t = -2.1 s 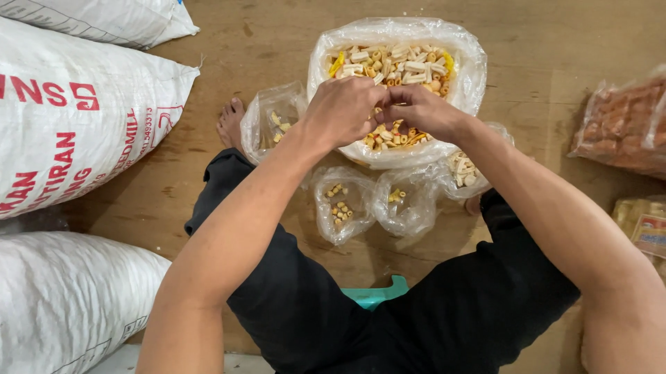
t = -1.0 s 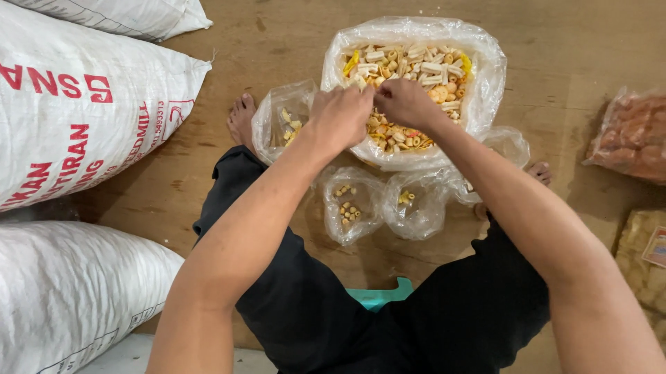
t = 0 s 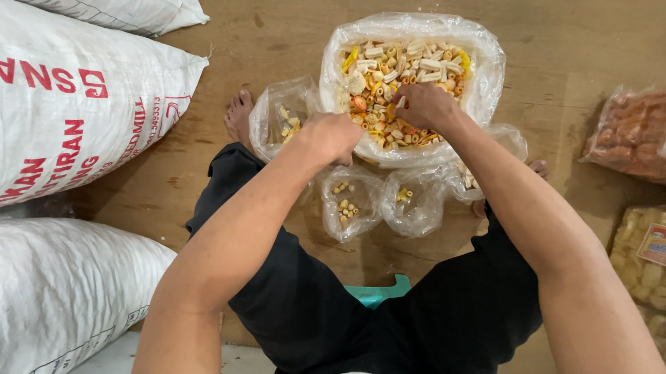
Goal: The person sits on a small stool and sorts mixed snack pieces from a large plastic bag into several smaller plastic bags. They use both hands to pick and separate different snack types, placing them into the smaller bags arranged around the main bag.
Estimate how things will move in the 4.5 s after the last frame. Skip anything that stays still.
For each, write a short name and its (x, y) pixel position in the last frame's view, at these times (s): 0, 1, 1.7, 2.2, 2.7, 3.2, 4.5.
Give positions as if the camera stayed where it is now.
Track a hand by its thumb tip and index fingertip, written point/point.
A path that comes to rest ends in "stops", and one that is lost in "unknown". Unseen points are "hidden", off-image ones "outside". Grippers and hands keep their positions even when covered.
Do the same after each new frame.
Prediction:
white ridged snack stick: (401, 102) (511, 154) hidden hidden hidden hidden hidden
left hand: (344, 170)/(332, 160) (379, 130)/(379, 134) (407, 125)/(405, 112) (467, 127)/(463, 134) (421, 139)/(430, 139) (459, 122)/(469, 119) (398, 100)/(395, 96)
right hand: (392, 109)/(395, 103) (522, 160)/(510, 152) (504, 130)/(501, 120) (481, 127)/(478, 117) (512, 166)/(510, 146) (485, 126)/(485, 101) (483, 142)/(486, 135)

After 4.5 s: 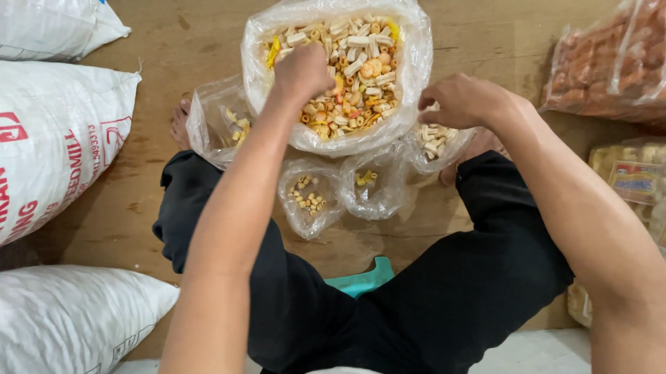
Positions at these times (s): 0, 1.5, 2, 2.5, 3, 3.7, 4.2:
round orange cracker: hidden (375, 163) (362, 176) stops
left hand: (328, 88)/(321, 85) (283, 107)/(280, 108) (274, 85)/(285, 96) (322, 87)/(323, 102) (321, 86)/(324, 100) (295, 112)/(291, 111) (236, 102)/(232, 110)
right hand: (418, 118)/(422, 109) (376, 170)/(382, 168) (366, 142)/(371, 141) (369, 129)/(371, 126) (373, 130)/(374, 125) (378, 100)/(384, 113) (358, 114)/(368, 116)

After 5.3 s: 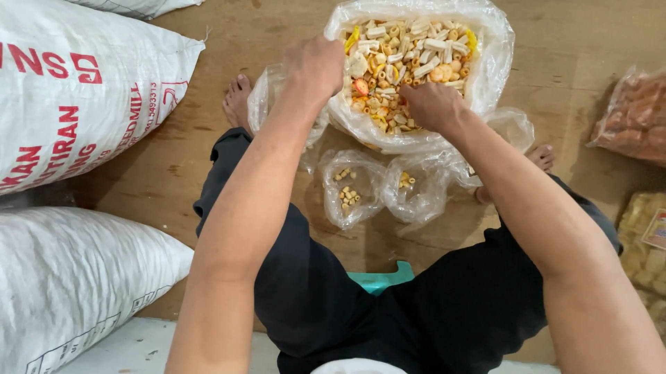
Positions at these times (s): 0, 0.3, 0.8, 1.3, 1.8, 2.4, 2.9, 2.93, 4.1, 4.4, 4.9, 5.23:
left hand: (326, 73)/(322, 83) (347, 64)/(345, 70) (367, 104)/(364, 97) (306, 80)/(305, 80) (352, 68)/(351, 73) (358, 86)/(361, 78) (373, 104)/(374, 95) (373, 105)/(375, 96) (380, 106)/(374, 99) (373, 86)/(376, 96) (405, 145)/(398, 129) (371, 150)/(372, 133)
right hand: (417, 100)/(412, 103) (412, 102)/(417, 109) (378, 109)/(391, 97) (412, 67)/(407, 58) (385, 47)/(384, 36) (383, 78)/(392, 58) (415, 111)/(420, 93) (419, 117)/(422, 99) (463, 114)/(461, 110) (446, 120)/(444, 119) (458, 92)/(443, 86) (429, 108)/(420, 108)

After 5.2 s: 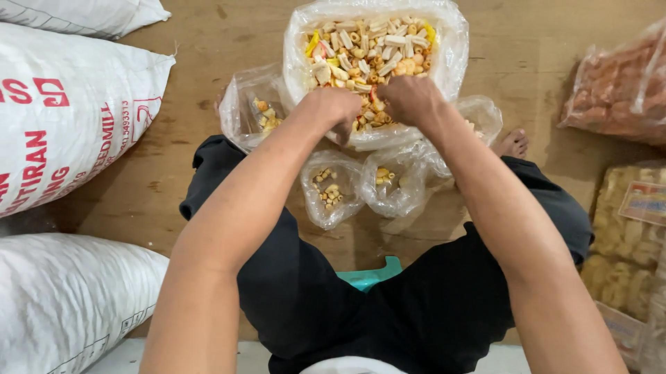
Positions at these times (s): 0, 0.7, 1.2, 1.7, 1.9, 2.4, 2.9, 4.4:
left hand: (340, 149)/(341, 131) (351, 90)/(342, 84) (334, 115)/(333, 106) (317, 120)/(318, 119) (315, 111)/(314, 108) (337, 91)/(334, 90) (260, 109)/(268, 108) (339, 117)/(343, 102)
right hand: (395, 103)/(387, 104) (357, 92)/(359, 102) (366, 87)/(345, 84) (383, 109)/(376, 106) (396, 94)/(392, 106) (356, 100)/(369, 93) (384, 91)/(383, 86) (371, 97)/(371, 88)

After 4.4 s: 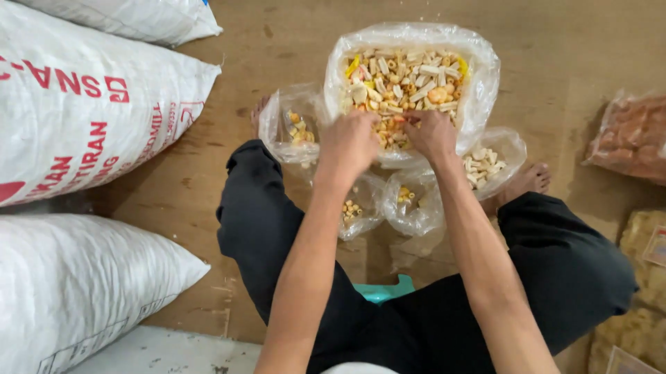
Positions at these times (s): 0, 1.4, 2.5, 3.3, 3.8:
yellow ring snack: hidden hidden hidden (437, 95) (368, 120)
left hand: (376, 143)/(380, 130) (365, 118)/(359, 106) (369, 123)/(368, 118) (309, 130)/(301, 124) (360, 129)/(356, 125)
right hand: (403, 126)/(403, 118) (380, 117)/(373, 113) (385, 125)/(388, 114) (434, 107)/(437, 101) (377, 128)/(373, 117)

